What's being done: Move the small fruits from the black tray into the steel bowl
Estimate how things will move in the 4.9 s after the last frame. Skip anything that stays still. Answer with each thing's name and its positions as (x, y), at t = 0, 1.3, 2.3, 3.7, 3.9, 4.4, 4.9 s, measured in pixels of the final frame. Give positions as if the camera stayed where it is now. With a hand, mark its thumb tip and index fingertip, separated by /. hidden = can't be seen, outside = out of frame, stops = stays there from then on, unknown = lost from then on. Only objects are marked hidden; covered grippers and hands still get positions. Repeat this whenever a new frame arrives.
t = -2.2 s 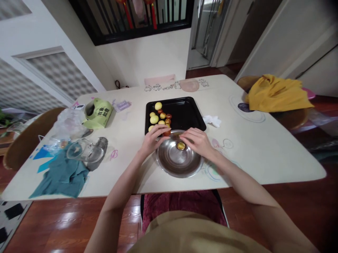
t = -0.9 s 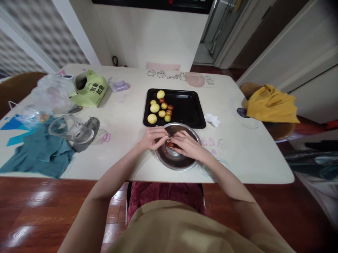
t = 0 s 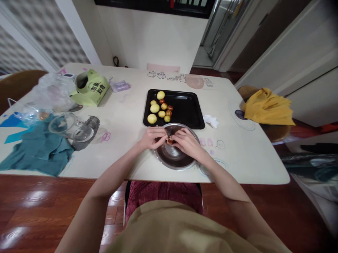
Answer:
small dark red mottled fruit: (170, 108) (173, 112) (167, 152) stops
small yellow-brown mottled fruit: (169, 113) (169, 113) (169, 113) (173, 116) (174, 118) (180, 124) (178, 150)
right hand: (172, 143)/(170, 142) (175, 115)/(169, 112) (173, 156)/(166, 158) (176, 119)/(170, 116) (175, 121)/(171, 118) (179, 128)/(174, 124) (181, 151)/(174, 154)

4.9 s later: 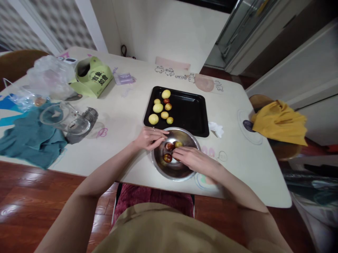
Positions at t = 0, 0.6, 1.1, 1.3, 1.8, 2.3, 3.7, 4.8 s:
small yellow-green fruit: (170, 120) (170, 120) (170, 120) (170, 120) (170, 120) (169, 117) (186, 152) (185, 152)
left hand: (163, 139)/(166, 142) (163, 139)/(165, 142) (161, 130)/(169, 128) (161, 125)/(168, 119) (169, 122)/(174, 116) (169, 120)/(174, 114) (189, 151)/(192, 148) (162, 118)/(168, 115)
right hand: (180, 158)/(172, 160) (181, 155)/(176, 156) (198, 138)/(194, 137) (198, 138)/(192, 136) stops

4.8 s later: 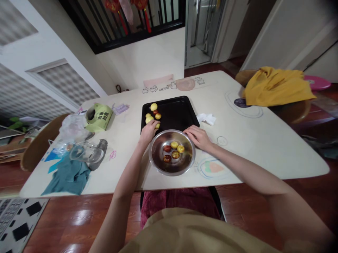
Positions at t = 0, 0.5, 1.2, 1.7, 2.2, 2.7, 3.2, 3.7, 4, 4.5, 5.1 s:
small speckled yellow fruit: (157, 125) (161, 137) (165, 152) (166, 151) (166, 152) (165, 152) stops
small yellow and red fruit: (158, 116) (158, 116) (158, 116) (158, 116) (158, 116) (158, 116) (158, 116) (158, 116) (160, 117) (165, 117) (171, 147)
left hand: (156, 128)/(160, 124) (164, 142)/(163, 134) (167, 156)/(172, 150) (167, 155)/(172, 151) (167, 156)/(172, 152) (167, 155)/(172, 152) (167, 145)/(171, 147) (167, 144)/(170, 146) (167, 144)/(171, 146) (166, 144)/(170, 146) (157, 141)/(161, 148)
right hand: (187, 133)/(182, 135) (187, 133)/(182, 135) (188, 134)/(183, 135) (188, 133)/(183, 135) (188, 134)/(183, 135) (188, 133)/(183, 135) (185, 127)/(182, 129) (165, 120)/(157, 117) (164, 120)/(158, 118) (167, 119)/(161, 117) (172, 150)/(164, 148)

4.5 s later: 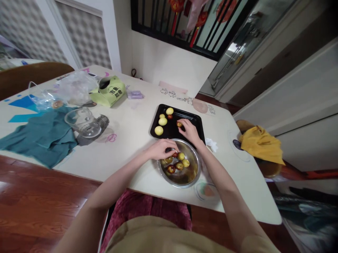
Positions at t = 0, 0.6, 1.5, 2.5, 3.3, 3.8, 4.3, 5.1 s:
small yellow and red fruit: (180, 124) (182, 156) (177, 162) stops
small plain yellow fruit: (162, 116) (162, 116) (162, 116) (162, 116) (163, 112) (177, 139) (186, 168) (186, 168)
left hand: (177, 151)/(179, 155) (173, 146)/(170, 153) (172, 146)/(170, 154) (157, 119)/(163, 116) (163, 115)/(166, 112) (179, 145)/(181, 138) (186, 173)/(192, 171) (185, 169)/(189, 167)
right hand: (180, 128)/(176, 123) (182, 160)/(175, 155) (179, 163)/(172, 165) (194, 150)/(189, 148) stops

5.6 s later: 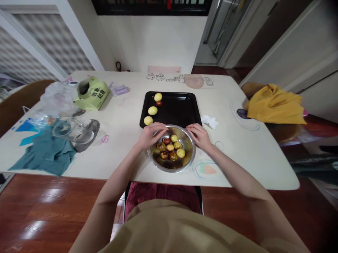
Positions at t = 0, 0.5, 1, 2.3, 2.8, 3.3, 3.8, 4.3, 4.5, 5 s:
small red fruit: (159, 103) (159, 103) (160, 105) (168, 163) (166, 160) stops
larger pale yellow fruit: (148, 121) (148, 121) (148, 121) (148, 121) (148, 121) (149, 121) (149, 120) (150, 119) (154, 119) (168, 140)
left hand: (165, 131)/(168, 131) (164, 128)/(167, 129) (165, 129)/(168, 130) (162, 127)/(165, 130) (163, 127)/(165, 130) (155, 122)/(159, 122) (153, 123)/(150, 115) (153, 121)/(150, 114) (157, 124)/(155, 115) (169, 146)/(173, 136)
right hand: (188, 131)/(183, 131) (170, 114)/(165, 109) (161, 109)/(157, 107) (169, 166)/(164, 166) (169, 161)/(161, 164) (173, 145)/(167, 145) (176, 135)/(171, 136) (176, 135)/(172, 136) (176, 134)/(172, 135) (178, 132)/(173, 133)

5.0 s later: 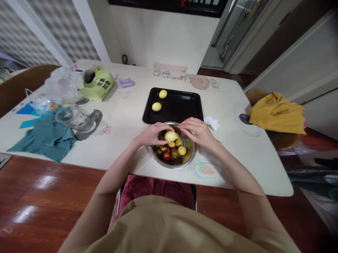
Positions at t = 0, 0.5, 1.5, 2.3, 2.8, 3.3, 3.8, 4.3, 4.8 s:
larger pale yellow fruit: (171, 136) (176, 139) stops
larger pale yellow fruit: (163, 93) (163, 93) (162, 95) (169, 101) (165, 139) (165, 145) stops
larger pale yellow fruit: (156, 107) (156, 107) (156, 107) (156, 107) (156, 107) (156, 107) (156, 107) (157, 107) (163, 113)
left hand: (170, 142)/(176, 133) (172, 143)/(176, 136) (170, 127)/(171, 131) (165, 121)/(168, 123) (161, 118)/(164, 119) (161, 118)/(165, 119) (158, 116)/(162, 114) (158, 112)/(159, 102) (164, 117)/(164, 108)
right hand: (181, 129)/(176, 130) (180, 130)/(175, 131) (167, 103)/(159, 93) (170, 107)/(168, 99) (167, 144)/(158, 139) (165, 150)/(159, 143) (168, 144)/(162, 135) (178, 133)/(172, 126) (179, 127)/(172, 117)

